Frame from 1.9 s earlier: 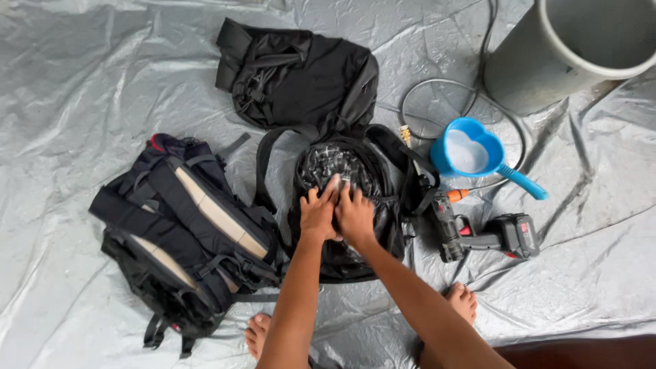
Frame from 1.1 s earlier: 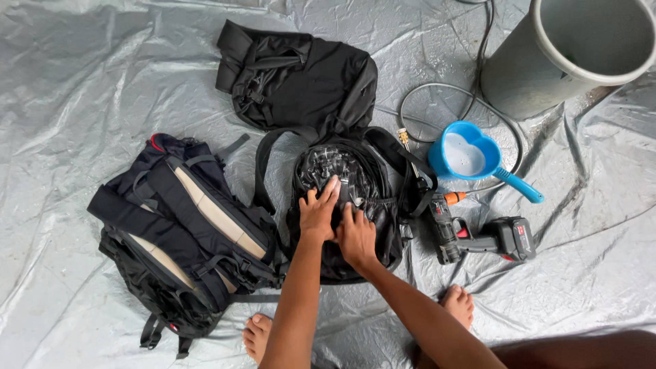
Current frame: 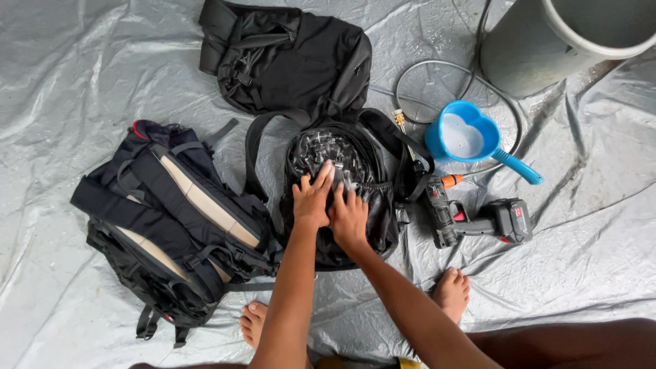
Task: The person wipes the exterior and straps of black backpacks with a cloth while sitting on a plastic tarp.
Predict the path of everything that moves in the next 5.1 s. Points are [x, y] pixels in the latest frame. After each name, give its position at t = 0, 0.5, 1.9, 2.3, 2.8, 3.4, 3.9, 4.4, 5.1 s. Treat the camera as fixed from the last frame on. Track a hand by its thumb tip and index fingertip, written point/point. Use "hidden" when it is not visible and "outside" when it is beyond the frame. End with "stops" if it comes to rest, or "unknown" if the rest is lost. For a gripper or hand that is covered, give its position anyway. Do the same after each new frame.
small dark scrub brush: [341, 186] [343, 166] [341, 188] [341, 153] [362, 188] [377, 176] [338, 148] [334, 149] [333, 158]
left hand: [326, 224]/[331, 169] [331, 227]/[331, 168] [326, 225]/[332, 168] [331, 229]/[331, 174] [346, 220]/[335, 174] [335, 140]/[307, 125] [337, 189]/[335, 170] [340, 190]/[333, 170] [341, 208]/[334, 188]
right hand: [333, 203]/[340, 184] [335, 180]/[343, 161] [335, 212]/[339, 189] [331, 166]/[338, 143] [354, 195]/[369, 172] [367, 182]/[390, 164] [333, 158]/[339, 138] [330, 160]/[336, 141] [327, 168]/[330, 149]

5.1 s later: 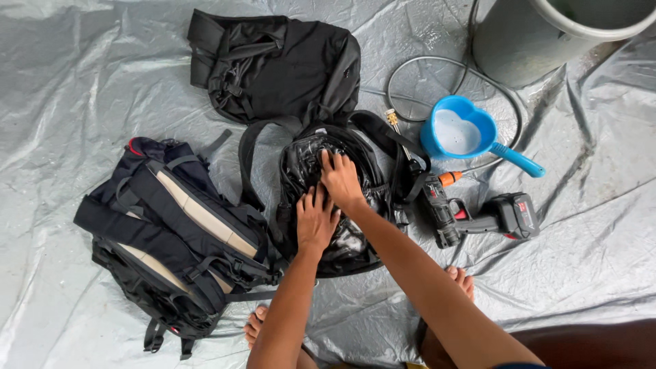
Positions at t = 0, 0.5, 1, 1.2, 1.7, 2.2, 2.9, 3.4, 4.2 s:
small dark scrub brush: [327, 160] [336, 180] [322, 140] [341, 171] [326, 147] [330, 144] [329, 139] [332, 158] [330, 178]
left hand: [338, 210]/[331, 190] [340, 213]/[332, 195] [342, 210]/[336, 192] [341, 210]/[337, 191] [340, 212]/[338, 189] [340, 213]/[337, 189] [339, 216]/[336, 189] [339, 213]/[335, 190] [312, 192]/[305, 163]
right hand: [322, 171]/[323, 151] [333, 191]/[333, 171] [318, 152]/[319, 130] [338, 181]/[339, 161] [324, 157]/[324, 136] [327, 153]/[326, 133] [326, 148]/[328, 126] [328, 168]/[329, 148] [327, 193]/[326, 171]

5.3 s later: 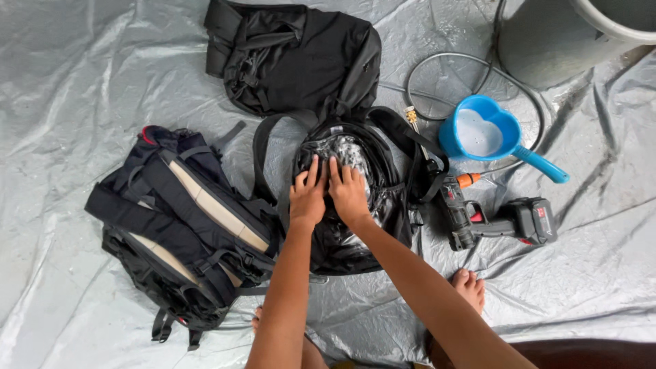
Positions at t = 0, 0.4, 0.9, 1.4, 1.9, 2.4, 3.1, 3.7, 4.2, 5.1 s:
small dark scrub brush: [333, 167] [355, 169] [322, 138] [334, 166] [336, 169] [331, 159] [351, 180] [350, 187] [347, 161] [352, 185]
left hand: [321, 192]/[326, 165] [323, 168]/[326, 144] [317, 154]/[316, 150] [326, 189]/[327, 163] [326, 190]/[325, 161] [333, 189]/[327, 163] [357, 244]/[339, 188] [352, 246]/[339, 184] [350, 248]/[341, 181] [350, 250]/[343, 188]
right hand: [331, 180]/[333, 158] [352, 182]/[358, 158] [321, 152]/[322, 131] [328, 179]/[330, 158] [333, 183]/[333, 161] [327, 175]/[328, 150] [348, 191]/[349, 170] [348, 198]/[347, 179] [339, 168]/[344, 150] [346, 195]/[349, 174]

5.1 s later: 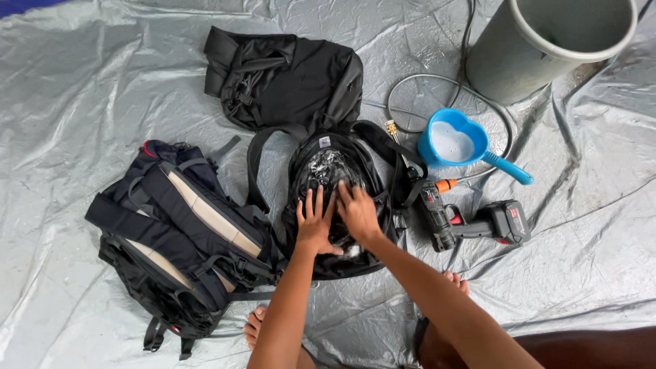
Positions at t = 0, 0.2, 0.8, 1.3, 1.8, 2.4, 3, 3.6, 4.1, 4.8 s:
small black backpack with white logo tag: [338, 205] [338, 205] [338, 205] [338, 205] [341, 203] [345, 202] [346, 201] [346, 203] [341, 202] [394, 145]
small dark scrub brush: [342, 191] [355, 172] [352, 173] [375, 163] [386, 167] [445, 140] [458, 137] stops
left hand: [342, 253]/[334, 194] [338, 255]/[336, 198] [344, 251]/[336, 191] [342, 221]/[337, 190] [310, 191]/[285, 173] [310, 196]/[301, 186] [356, 196]/[341, 176] [382, 188]/[358, 164] [377, 179]/[359, 172] [392, 147]/[392, 147]
right hand: [337, 200]/[339, 181] [352, 181]/[352, 162] [348, 183]/[349, 163] [369, 176]/[381, 155] [381, 176]/[395, 160] [438, 138]/[446, 134] [354, 215]/[370, 180] [368, 206]/[388, 180] [364, 205]/[384, 185] [400, 143]/[428, 105]

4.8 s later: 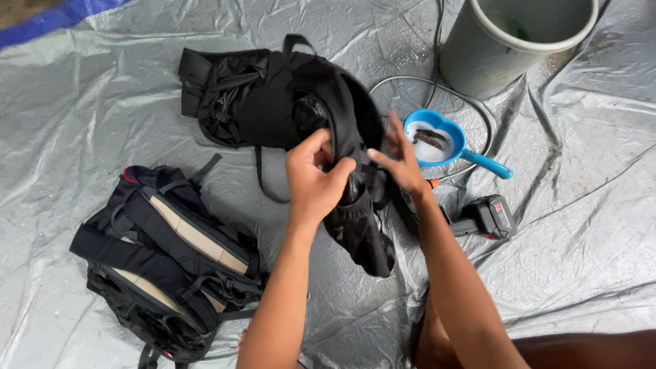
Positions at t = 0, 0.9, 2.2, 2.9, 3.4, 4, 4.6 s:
small black backpack with white logo tag: [340, 159] [311, 177] [307, 196] stops
small dark scrub brush: [430, 137] [430, 137] [430, 137] [430, 137] [417, 134] [420, 127] [323, 193]
left hand: [346, 159]/[344, 159] [332, 210]/[309, 189] [314, 236]/[300, 201] [317, 228]/[311, 196] [409, 169]/[417, 145] [407, 177]/[408, 137] [326, 235]/[310, 193]
right hand: [364, 150]/[390, 110] [344, 207]/[355, 171] [316, 230]/[305, 189] [311, 225]/[321, 210] [414, 148]/[422, 128] [424, 145]/[431, 130] [321, 209]/[321, 177]

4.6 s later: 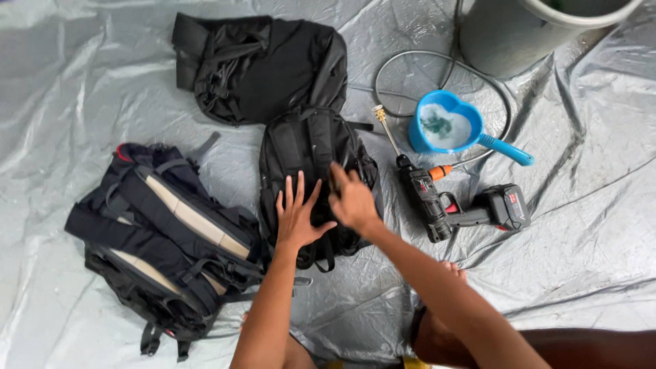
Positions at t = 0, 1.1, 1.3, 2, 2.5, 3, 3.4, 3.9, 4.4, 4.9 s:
small dark scrub brush: [335, 180] [329, 174] [323, 140] [323, 127] [330, 156] [338, 195] [325, 131] [327, 143] [341, 189] [330, 163]
left hand: [336, 224]/[320, 180] [331, 232]/[317, 173] [336, 232]/[316, 177] [338, 230]/[316, 174] [337, 234]/[317, 173] [326, 233]/[320, 175] [340, 234]/[319, 176] [338, 233]/[321, 166] [321, 216]/[321, 165] [330, 219]/[319, 166]
right hand: [332, 198]/[333, 163] [324, 185]/[331, 166] [317, 148]/[326, 131] [318, 137]/[324, 120] [325, 167]/[330, 148] [333, 208]/[337, 188] [322, 148]/[327, 129] [323, 155]/[327, 137] [333, 205]/[338, 182] [326, 176]/[331, 156]

